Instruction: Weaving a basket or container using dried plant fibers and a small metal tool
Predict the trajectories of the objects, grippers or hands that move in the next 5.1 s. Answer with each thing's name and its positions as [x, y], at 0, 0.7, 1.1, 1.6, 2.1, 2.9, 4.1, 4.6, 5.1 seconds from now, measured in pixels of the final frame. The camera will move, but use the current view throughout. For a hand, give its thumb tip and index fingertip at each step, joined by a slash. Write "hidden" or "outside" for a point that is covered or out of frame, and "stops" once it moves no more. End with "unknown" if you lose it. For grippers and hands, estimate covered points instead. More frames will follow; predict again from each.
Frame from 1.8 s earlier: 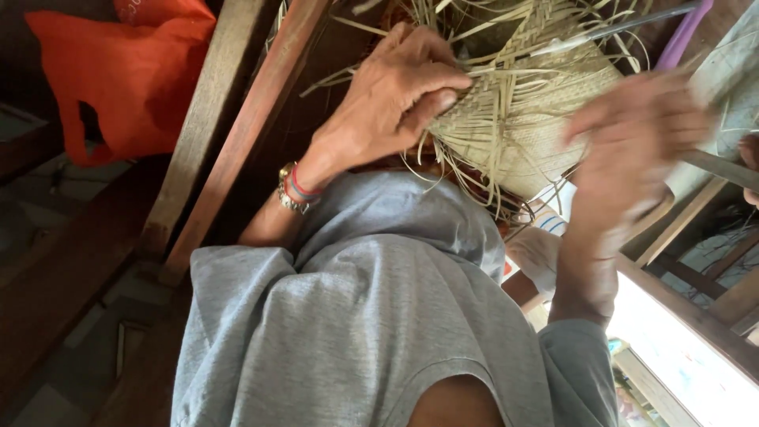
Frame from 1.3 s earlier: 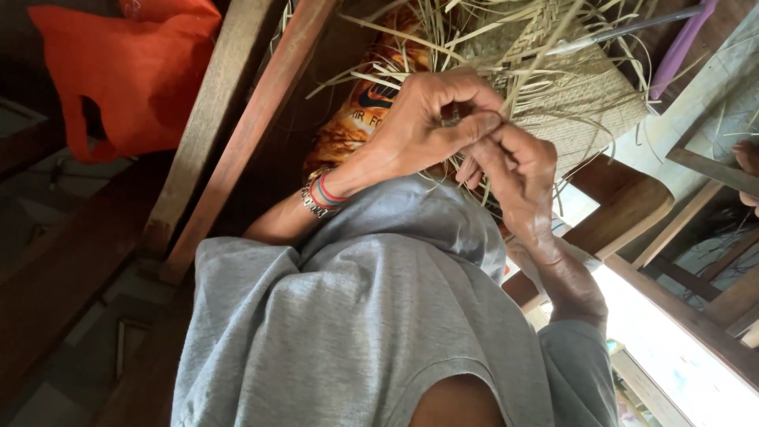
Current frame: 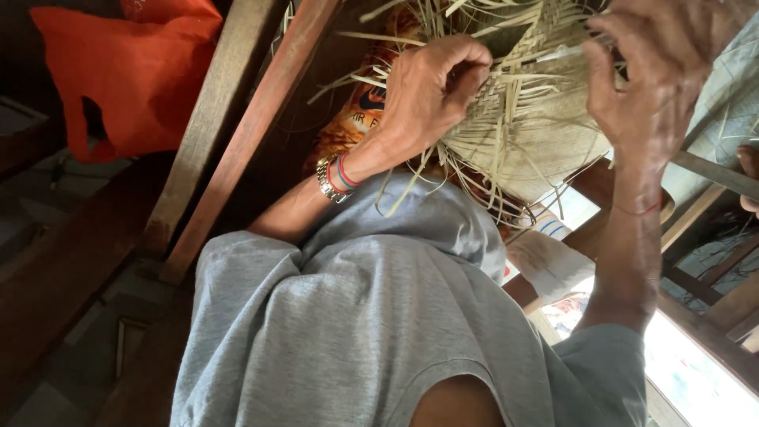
thin metal weaving tool: [599, 45] [588, 66] [587, 70] [586, 70] [584, 72] [607, 81] [671, 99] [672, 138] [700, 154]
left hand: [471, 68]/[483, 74] [485, 78]/[482, 88] [483, 80]/[478, 90] [476, 85]/[469, 96] [480, 83]/[471, 94] [502, 63]/[510, 57] [539, 52]/[488, 67] [532, 58]/[484, 76] [528, 62]/[481, 76]
right hand: [586, 34]/[595, 25] [548, 60]/[568, 58] [542, 63]/[561, 63] [541, 63]/[556, 64] [540, 67]/[557, 66] [543, 66]/[551, 66] [592, 64]/[557, 61] [635, 91]/[608, 76] [745, 116]/[732, 105]

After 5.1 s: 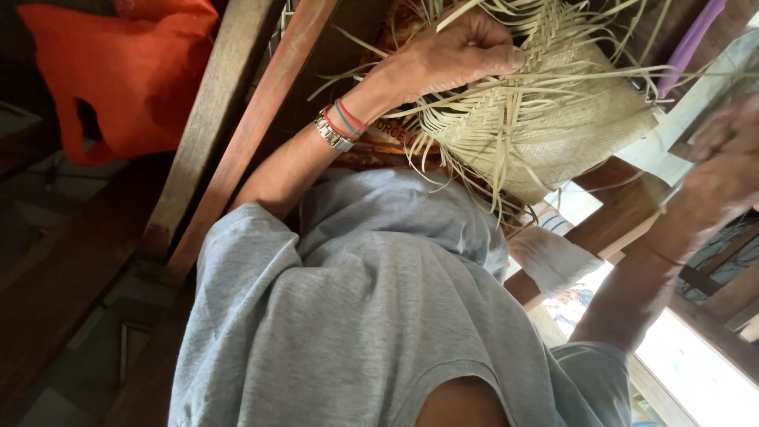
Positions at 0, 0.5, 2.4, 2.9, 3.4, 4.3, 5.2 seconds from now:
woven fiber basket: [543, 104] [538, 109] [543, 109] [542, 107] [548, 110] [556, 88] [536, 93]
thin metal weaving tool: [700, 148] hidden hidden hidden hidden [655, 157] [637, 65]
left hand: [526, 58]/[478, 72] [525, 68]/[476, 82] [515, 78]/[470, 88] [515, 75]/[471, 87] [501, 90]/[476, 96] [513, 70]/[510, 81] [505, 68]/[511, 57]
right hand: [746, 110]/[733, 98] [612, 69]/[611, 74] unknown

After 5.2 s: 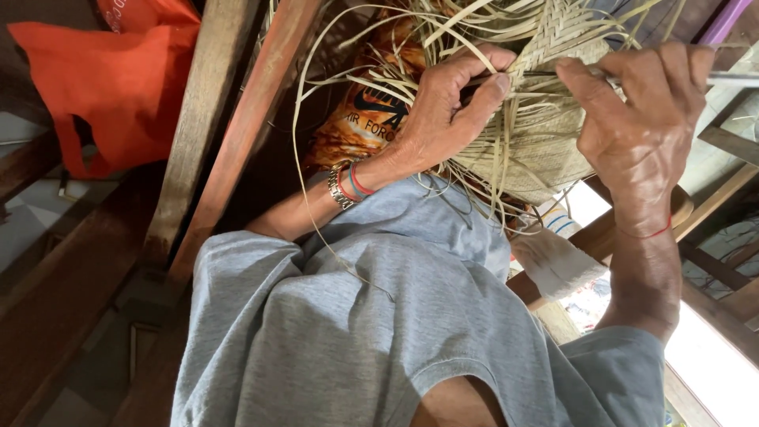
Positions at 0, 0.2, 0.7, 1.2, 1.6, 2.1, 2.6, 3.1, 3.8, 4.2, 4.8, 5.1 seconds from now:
woven fiber basket: [540, 104] [539, 105] [533, 106] [537, 110] [550, 103] [545, 111] [550, 114] [554, 112] [536, 117] [550, 117] [559, 118] [558, 114]
thin metal weaving tool: [652, 77] [652, 62] [659, 57] [674, 61] [644, 76] stops
left hand: [505, 78]/[513, 65] [500, 80]/[510, 79] [498, 88]/[504, 95] [498, 96]/[510, 69] [523, 99]/[532, 105] [539, 115]/[540, 109] [514, 110]/[507, 110] [502, 99]/[515, 100] [505, 96]/[512, 102] [515, 122]/[509, 139] [532, 220]/[517, 202] [534, 246]/[512, 174]
right hand: [595, 52]/[562, 53] [598, 56]/[550, 62] [561, 68]/[544, 76] [538, 77]/[550, 63] [537, 111]/[556, 95] [666, 33]/[646, 40] outside outside/[711, 48] [554, 78]/[555, 85] unknown

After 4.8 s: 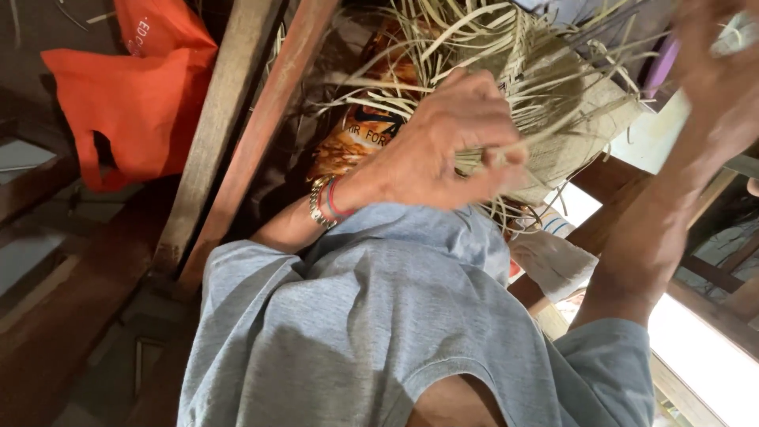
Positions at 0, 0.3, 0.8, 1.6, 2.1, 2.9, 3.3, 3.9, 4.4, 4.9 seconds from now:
woven fiber basket: [540, 104] [538, 101] [523, 101] [525, 106] [515, 103] [524, 108] [519, 106] [520, 110] stops
thin metal weaving tool: [599, 24] [599, 24] [599, 24] [599, 24] [577, 37] [582, 51] [573, 50] [566, 54] [565, 59] [570, 60]
left hand: [521, 180]/[508, 171] [525, 191]/[500, 136] [508, 117]/[506, 88] [456, 93]/[466, 104] [60, 221]/[105, 189] [476, 72]/[474, 79] [465, 71]/[460, 73] [456, 91]/[454, 91] stops
right hand: [694, 12]/[660, 10] [573, 83]/[556, 90] [530, 88]/[527, 99] [628, 14]/[611, 26] [561, 35]/[563, 35] [554, 53]/[549, 48] [549, 58]/[544, 49] [550, 60]/[544, 55] stops

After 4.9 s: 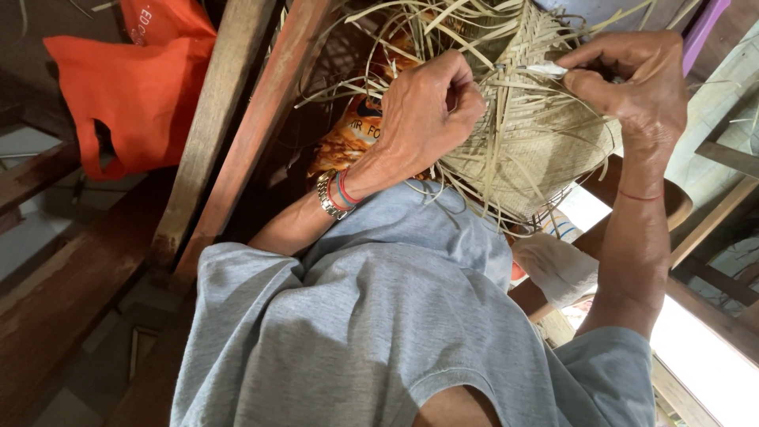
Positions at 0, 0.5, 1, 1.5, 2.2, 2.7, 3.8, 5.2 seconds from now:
woven fiber basket: [531, 119] [535, 116] [536, 117] [539, 118] [533, 118] [529, 116] [551, 117] [547, 117]
thin metal weaving tool: [579, 72] [582, 72] [582, 73] [595, 77] [644, 60] [662, 68] [725, 120] [645, 80]
left hand: [465, 98]/[458, 101] [471, 97]/[464, 104] [473, 92]/[469, 96] [498, 70]/[487, 80] [502, 100]/[486, 76] [489, 106]/[452, 60] [489, 66]/[510, 26] [532, 54]/[499, 72]
right hand: [567, 67]/[560, 61] [571, 68]/[567, 58] [570, 70]/[564, 59] [569, 70]/[565, 69] [540, 57]/[583, 61] [567, 66]/[608, 68] outside [611, 53]/[610, 61]

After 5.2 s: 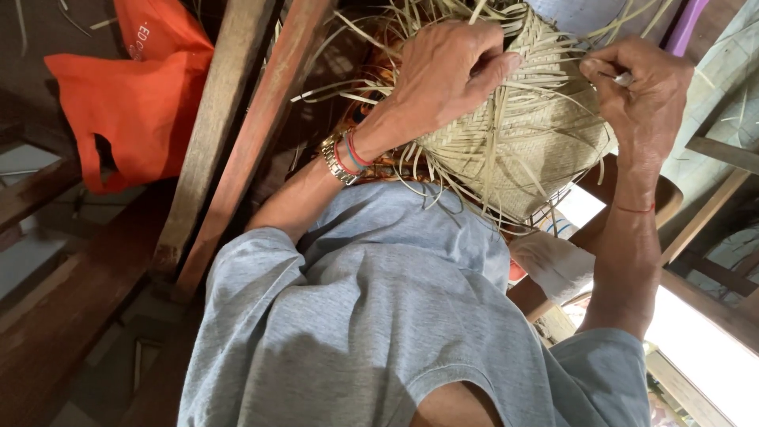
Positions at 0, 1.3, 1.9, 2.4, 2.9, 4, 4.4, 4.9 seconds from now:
woven fiber basket: [528, 116] [542, 115] [540, 109] [520, 115] [519, 117] [513, 118] [510, 118] [507, 118]
thin metal weaving tool: [621, 78] hidden [517, 182] [571, 107] [608, 111] [603, 78] [599, 82] [597, 70]
left hand: [511, 57]/[480, 75] [503, 100]/[486, 90] [500, 82]/[493, 71] [481, 82]/[475, 97] [482, 87]/[490, 85] [475, 85]/[470, 95] stops
right hand: [589, 54]/[587, 62] outside/[758, 174] [531, 181]/[466, 184] [570, 96]/[568, 82] [583, 87]/[558, 78] [556, 63]/[536, 74] [591, 70]/[541, 80] [556, 61]/[525, 69]

